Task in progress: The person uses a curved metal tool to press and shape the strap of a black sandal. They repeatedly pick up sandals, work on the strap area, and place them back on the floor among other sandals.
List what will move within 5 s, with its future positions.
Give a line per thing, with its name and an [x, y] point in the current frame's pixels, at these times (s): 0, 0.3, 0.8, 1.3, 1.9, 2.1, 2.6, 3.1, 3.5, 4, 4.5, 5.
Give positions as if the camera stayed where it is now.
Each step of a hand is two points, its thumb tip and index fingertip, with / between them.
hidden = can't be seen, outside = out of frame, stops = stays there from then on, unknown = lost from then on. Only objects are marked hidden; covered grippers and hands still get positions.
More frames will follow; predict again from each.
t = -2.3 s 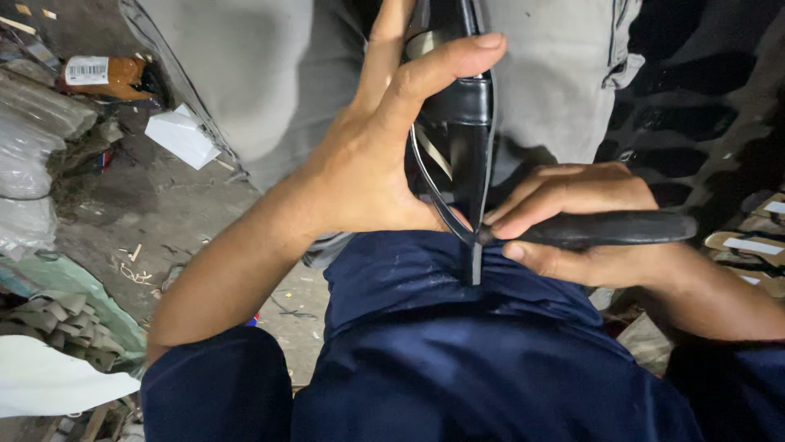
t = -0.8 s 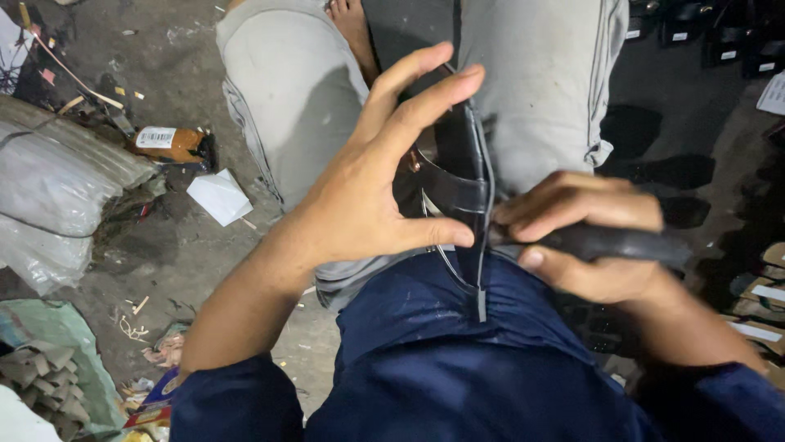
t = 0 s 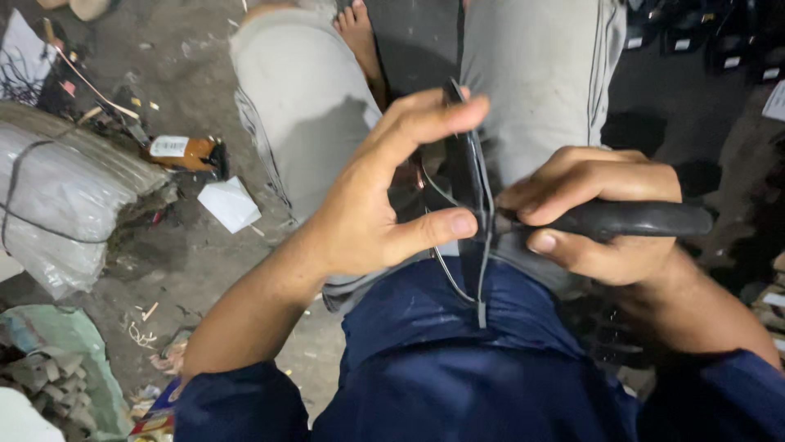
black sandal with gold buckle: [464, 196] [467, 197] [457, 195] [455, 202] [433, 229] [433, 216] [435, 228] [434, 250] [429, 249] [420, 206] [432, 202] [441, 208]
black-handled curved metal hammer: [601, 221] [626, 209] [584, 226] [601, 235] [612, 281] [582, 251] [562, 255] [565, 274] [563, 281] [568, 293] [571, 272] [564, 273]
left hand: [473, 230]/[466, 122] [488, 239]/[488, 138] [477, 220]/[482, 156] [481, 223]/[489, 184] [466, 290]/[474, 149] [466, 273]/[477, 156] [461, 267]/[481, 199] [465, 278]/[490, 225] [470, 286]/[475, 256] [484, 316]/[477, 295] [482, 298]/[498, 211] [472, 297]/[494, 224]
right hand: [536, 234]/[538, 213] [540, 243]/[534, 224] [515, 226]/[519, 212] [531, 233]/[539, 219] [534, 291]/[532, 272] [517, 265]/[518, 248] [502, 267]/[506, 250] [502, 277]/[508, 268] [506, 287]/[513, 274] [515, 312]/[513, 296] [510, 290]/[505, 271] [519, 298]/[512, 280]

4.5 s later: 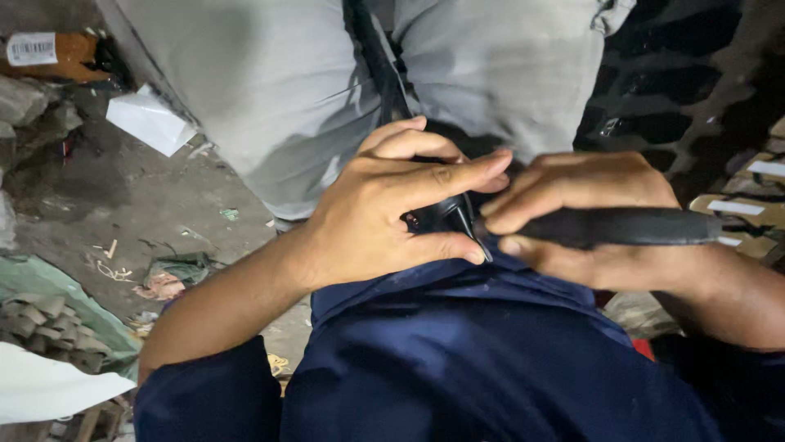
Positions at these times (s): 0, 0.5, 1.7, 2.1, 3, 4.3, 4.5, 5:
black sandal with gold buckle: [415, 141] [428, 149] [443, 93] [475, 74] [417, 72] [511, 138] [517, 140] [532, 135]
black-handled curved metal hammer: [595, 227] [585, 225] [583, 239] [628, 212] [644, 168] [710, 136] [705, 142] [749, 116]
left hand: [482, 263]/[508, 153] [470, 263]/[502, 174] [468, 235]/[469, 62] [470, 241]/[502, 98] [415, 123]/outside [475, 165]/outside [480, 168]/[523, 13] [502, 160]/[539, 17]
right hand: [515, 248]/[510, 225] [525, 256]/[518, 236] [512, 247]/[516, 229] [526, 250]/[522, 232] [558, 190]/[555, 175] [548, 173]/[559, 155] [547, 183]/[556, 164] [562, 167]/[573, 144]

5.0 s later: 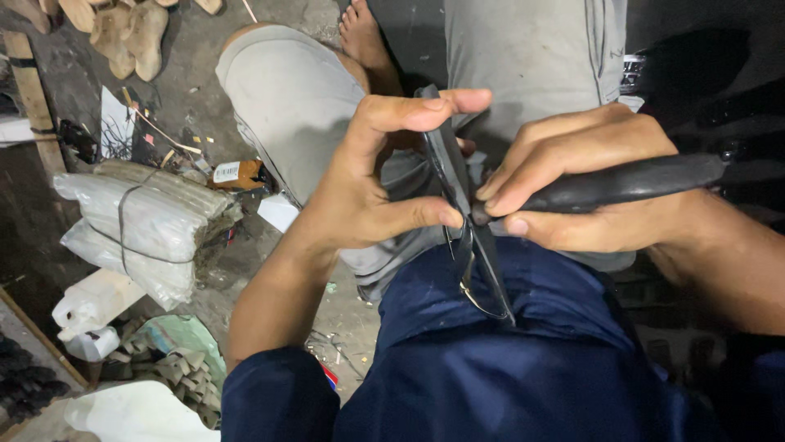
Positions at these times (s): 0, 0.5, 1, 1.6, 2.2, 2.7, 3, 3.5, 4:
black sandal with gold buckle: [464, 209] [371, 142] [340, 148] [345, 166] [517, 72] [424, 125] [418, 120] [416, 177] [403, 92]
black-handled curved metal hammer: [595, 188] [523, 177] hidden hidden [477, 277] [477, 277] [477, 277] [477, 277] hidden
left hand: [454, 227]/[433, 130] [328, 116]/[211, 57] [283, 173]/[129, 140] [304, 189]/[163, 159] [276, 161]/[261, 112] [384, 158]/[382, 99] [391, 131]/[392, 110] [356, 165]/[367, 110] [316, 12]/outside
right hand: [507, 227]/[503, 209] [528, 207]/[502, 120] [568, 141]/[546, 128] [507, 222]/[513, 161] [623, 15]/[570, 2] [455, 200]/[445, 176] [471, 173]/[460, 172] [485, 212]/[486, 201] [533, 198]/[522, 169]

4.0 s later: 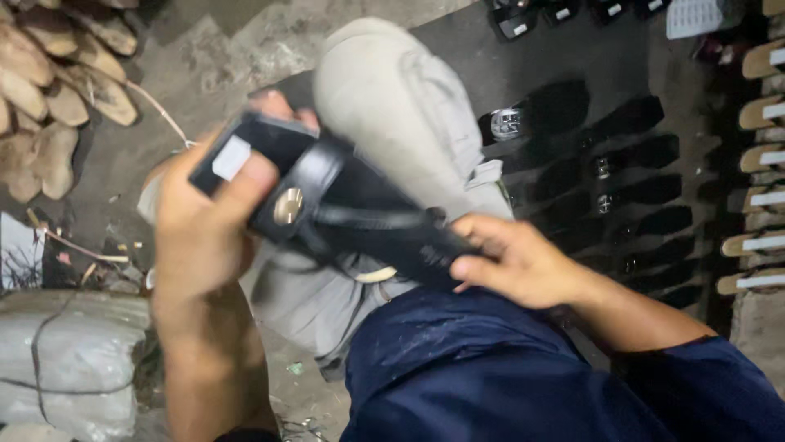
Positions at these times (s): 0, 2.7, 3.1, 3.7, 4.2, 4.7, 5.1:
black sandal with gold buckle: [337, 203] hidden hidden outside hidden hidden hidden
left hand: [265, 162]/[276, 109] [425, 68]/[414, 56] [425, 73]/[414, 59] [427, 68]/[418, 39] outside outside outside

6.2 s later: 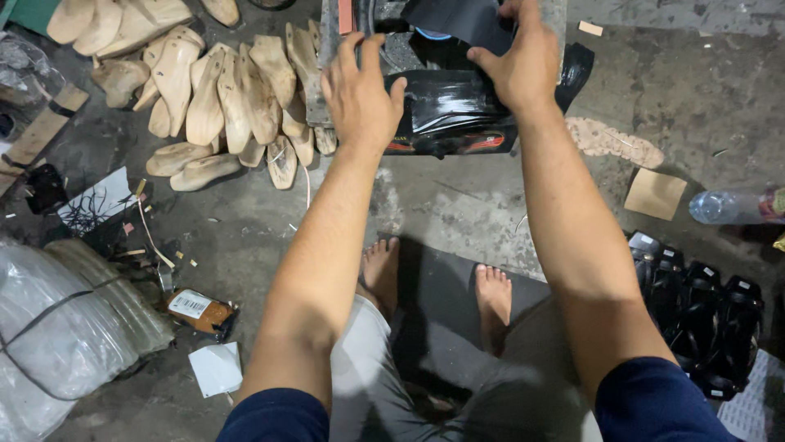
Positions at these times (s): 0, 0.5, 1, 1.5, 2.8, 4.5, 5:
black rubber sole: [451, 17] [484, 67] [417, 32] [443, 54] [531, 367] stops
unsoled sandal with tan underside and white strip: hidden hidden hidden hidden outside hidden [484, 39]
left hand: [400, 83]/[378, 36] [429, 129]/[409, 96] [399, 65]/[382, 51] [430, 88]/[417, 62] [613, 304]/[624, 278] [542, 218]/[529, 183] [540, 217]/[518, 178]
right hand: [472, 55]/[511, 10] [524, 98]/[532, 28] [558, 90]/[607, 31] [687, 333]/[725, 318] outside unknown

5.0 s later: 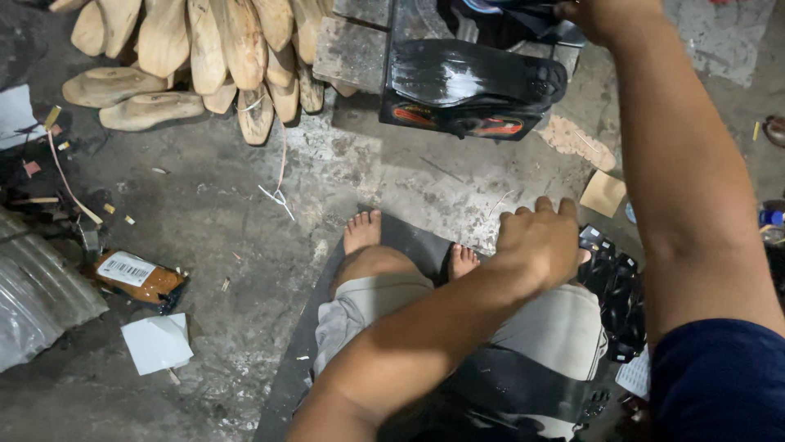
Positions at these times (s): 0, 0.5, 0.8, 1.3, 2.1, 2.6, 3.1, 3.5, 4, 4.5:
black rubber sole: [521, 383] [521, 383] [521, 383] [621, 408] outside outside outside outside outside [540, 430]
unsoled sandal with tan underside and white strip: [527, 17] [604, 59] [579, 298] [538, 421] [532, 430] outside outside outside outside [541, 417]
left hand: [585, 256]/[561, 206] [568, 171]/[502, 99] [593, 256]/[595, 182] [567, 397]/[567, 318] [503, 418]/[516, 334] outside/[541, 410] outside/[552, 440] outside/[553, 440] [492, 437]/[473, 357] outside/[476, 411]
right hand: [564, 14]/[579, 4] [639, 60]/[630, 61] [616, 334]/[598, 316] [684, 441]/outside outside/[654, 437] outside/[565, 432] outside/[564, 439] outside outside outside/[619, 427]

